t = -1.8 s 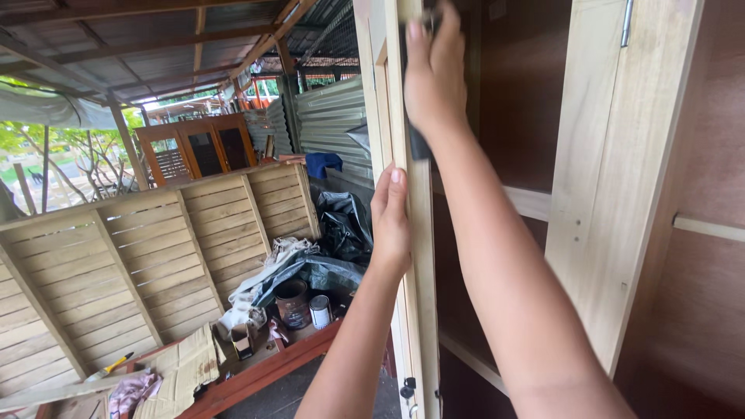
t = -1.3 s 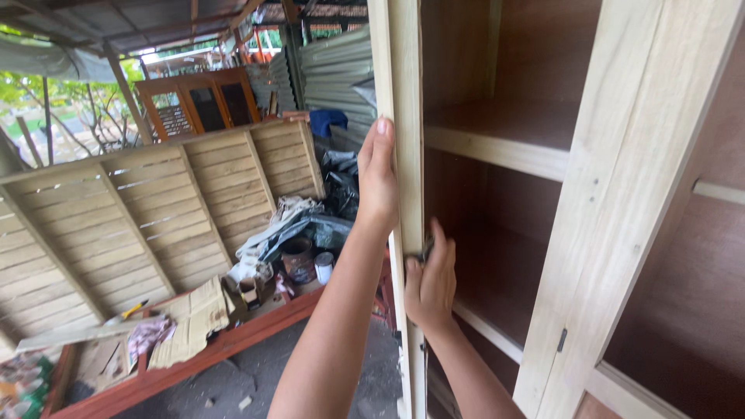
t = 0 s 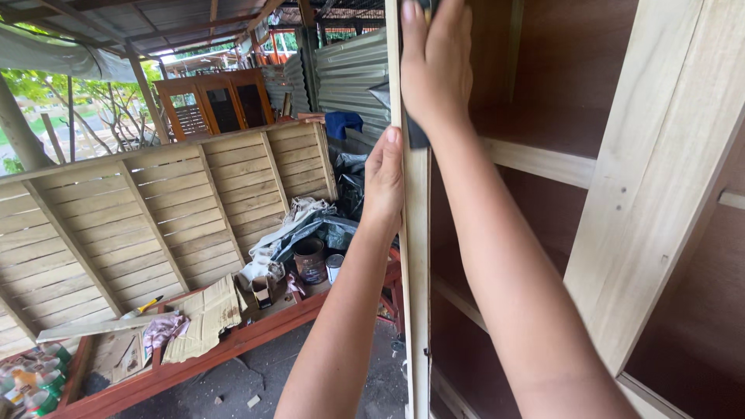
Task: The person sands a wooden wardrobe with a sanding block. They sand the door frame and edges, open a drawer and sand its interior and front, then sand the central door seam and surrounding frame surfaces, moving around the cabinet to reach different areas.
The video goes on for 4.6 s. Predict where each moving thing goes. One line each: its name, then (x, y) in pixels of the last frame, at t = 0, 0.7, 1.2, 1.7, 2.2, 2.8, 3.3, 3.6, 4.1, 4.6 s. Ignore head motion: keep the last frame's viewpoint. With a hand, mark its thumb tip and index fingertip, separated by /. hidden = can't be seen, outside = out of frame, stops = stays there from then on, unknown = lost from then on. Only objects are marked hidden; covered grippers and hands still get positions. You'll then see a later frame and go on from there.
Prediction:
dark sanding block: (419, 76) (420, 309) (390, 299) (381, 324) (406, 334) (442, 348) (457, 348) (454, 335) (464, 342) (485, 353)
wooden wardrobe door: (416, 209) (408, 233) (387, 258) (375, 241) (397, 263) (426, 281) (441, 280) (438, 279) (444, 279) (460, 278)
left hand: (393, 129)/(416, 120) (383, 178)/(397, 166) (360, 270)/(391, 276) (353, 271)/(378, 274) (379, 272)/(398, 273) (413, 285)/(428, 284) (432, 291)/(445, 290) (429, 292)/(443, 293) (435, 292)/(449, 291) (453, 292)/(465, 291)
right hand: (408, 11)/outside (410, 304)/(429, 274) (379, 298)/(400, 271) (371, 326)/(390, 300) (395, 335)/(418, 307) (431, 343)/(455, 315) (450, 342)/(474, 318) (450, 335)/(471, 310) (459, 337)/(481, 315) (474, 343)/(495, 323)

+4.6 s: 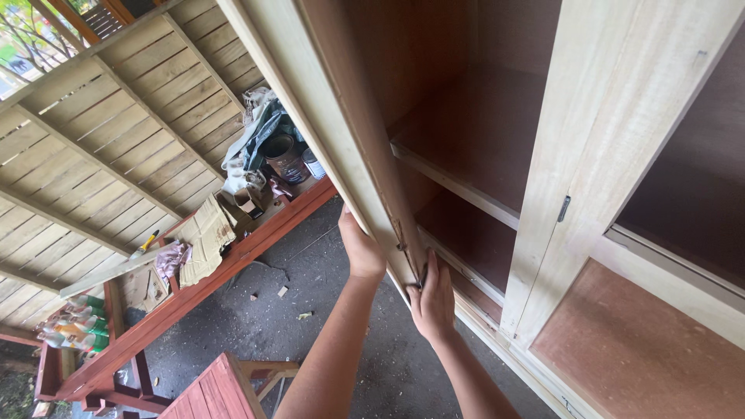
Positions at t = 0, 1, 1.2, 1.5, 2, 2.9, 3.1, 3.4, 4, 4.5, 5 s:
dark sanding block: (419, 283) (445, 247) (428, 210) (432, 261) (414, 273) (383, 263) (369, 233) (384, 260) outside (183, 29) hidden
wooden wardrobe door: (361, 175) (382, 149) (372, 144) (369, 154) (348, 166) (337, 173) (330, 165) (337, 168) (319, 100) (191, 9) outside
left hand: (350, 203)/(376, 193) (377, 196)/(403, 187) (374, 198)/(399, 188) (358, 202)/(384, 191) (337, 200)/(362, 191) (318, 197)/(341, 186) (315, 191)/(341, 182) (317, 187)/(344, 183) (313, 191)/(346, 183) outside outside
right hand: (403, 269)/(432, 233) (439, 246)/(453, 202) (423, 226)/(445, 182) (418, 255)/(434, 217) (395, 265)/(420, 229) (370, 257)/(397, 225) (358, 235)/(388, 203) (369, 256)/(392, 222) outside outside unknown

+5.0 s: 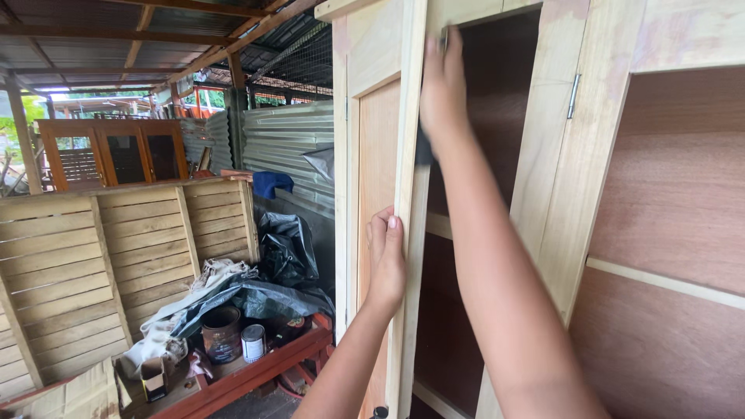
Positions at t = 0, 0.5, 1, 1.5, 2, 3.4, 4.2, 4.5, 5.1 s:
dark sanding block: (428, 105) (413, 275) (410, 211) (405, 303) (411, 191) outside outside outside outside
wooden wardrobe door: (390, 215) (385, 241) (379, 237) (385, 271) (381, 271) (355, 375) (348, 404) outside outside
left hand: (393, 214)/(402, 208) (391, 229)/(395, 223) (386, 227)/(393, 224) (387, 225)/(395, 222) (389, 223)/(395, 221) (339, 389)/(348, 378) outside outside outside
right hand: outside (409, 217)/(430, 186) (409, 145)/(424, 114) (399, 253)/(421, 214) (404, 130)/(428, 91) outside/(374, 400) outside outside outside

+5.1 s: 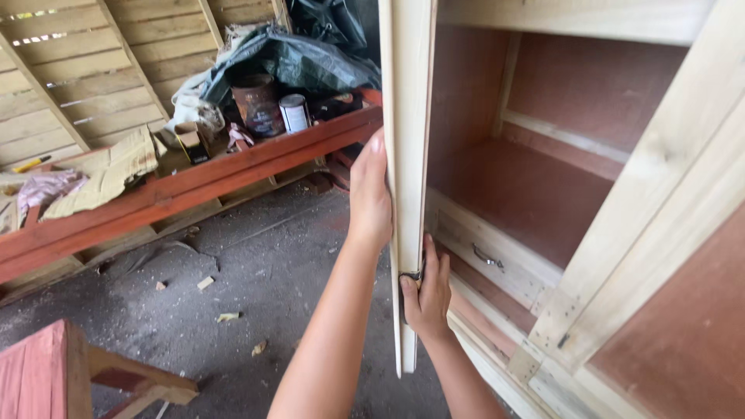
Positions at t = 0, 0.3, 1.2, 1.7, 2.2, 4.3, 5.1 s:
dark sanding block: (413, 279) (454, 102) (484, 184) (456, 295) (472, 233) (422, 60) (464, 313)
wooden wardrobe door: (407, 180) (430, 134) (459, 174) (453, 202) (460, 180) (411, 174) (350, 164)
left hand: (378, 141)/(402, 124) (411, 85)/(431, 68) (435, 187)/(456, 191) (465, 197)/(448, 184) (440, 190)/(455, 179) (391, 171)/(411, 174) (311, 188)/(303, 189)
right hand: (402, 264)/(434, 226) (436, 83)/(495, 31) (479, 154)/(521, 113) (449, 285)/(462, 255) (470, 218)/(494, 179) (410, 76)/(439, 39) (450, 295)/(490, 265)

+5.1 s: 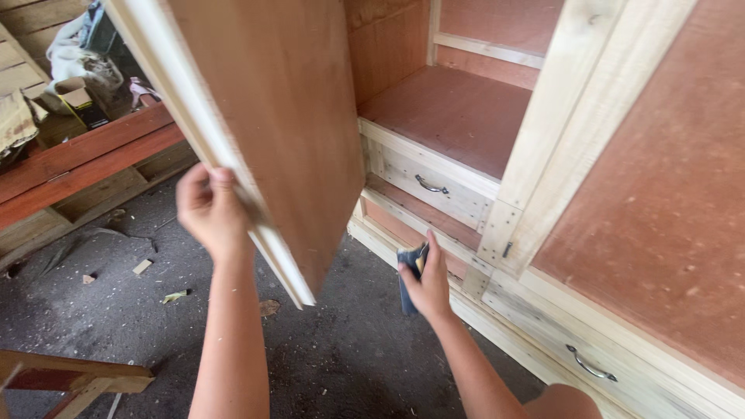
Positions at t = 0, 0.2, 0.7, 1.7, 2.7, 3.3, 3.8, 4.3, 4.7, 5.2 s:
dark sanding block: (411, 275) (426, 259) (475, 217) (397, 145) (414, 165) (366, 159) (369, 168) (336, 213) (337, 209) (333, 196)
wooden wardrobe door: (268, 134) (239, 116) (260, 87) (260, 87) (260, 87) (210, 126) (208, 119) (228, 136) (226, 122) (213, 96)
wooden drawer with metal handle: (431, 184) (431, 184) (431, 184) (431, 184) (431, 184) (431, 184) (431, 184) (406, 171) (410, 176) (419, 191)
left hand: (221, 167)/(213, 170) (235, 201)/(219, 203) (477, 242)/(466, 203) (409, 146)/(390, 133) (430, 169)/(416, 153) (361, 174)/(372, 152) (359, 183)/(368, 165) (328, 230)/(332, 211) (327, 224)/(335, 206) (324, 216)/(331, 193)
right hand: (396, 259)/(432, 224) (424, 240)/(449, 211) (481, 202)/(479, 187) (452, 201)/(459, 159) (462, 200)/(465, 161) (456, 211)/(463, 161) (436, 219)/(429, 190) (420, 188)/(424, 188) (424, 192)/(427, 193) (421, 202)/(424, 206)

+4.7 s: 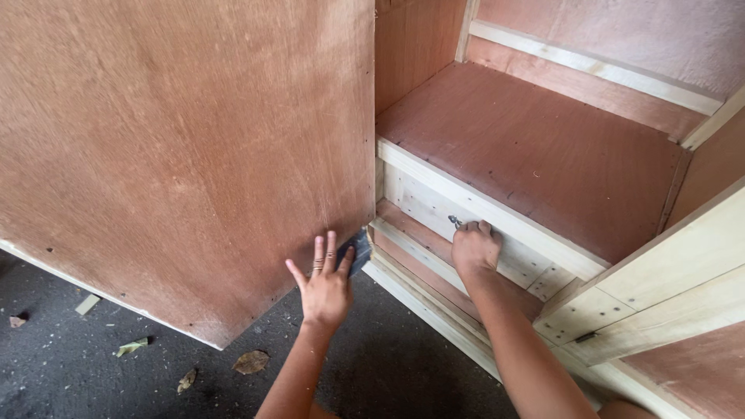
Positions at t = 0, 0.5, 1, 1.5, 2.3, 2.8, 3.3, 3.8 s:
dark sanding block: (354, 253) (351, 241) (353, 235) (474, 248) (422, 279) (378, 312) (505, 263) (504, 300)
wooden wardrobe door: (204, 151) (182, 115) (206, 139) (192, 152) stops
wooden drawer with metal handle: (466, 229) (468, 239) (451, 264) (445, 260) (436, 273) (409, 280) (419, 294) (415, 290)
left hand: (342, 274)/(350, 248) (340, 268)/(348, 236) (345, 262)/(344, 229) (451, 296)/(460, 248) (389, 309)/(401, 279) (352, 355)/(349, 321) (404, 319)/(393, 318) (411, 341)/(405, 305)
right hand: (463, 231)/(465, 231) (458, 242)/(459, 245) (421, 297)/(423, 301) (480, 258)/(476, 257) (425, 309)/(445, 310) (375, 360)/(400, 346) (507, 315)/(502, 281) (499, 349)/(468, 319)

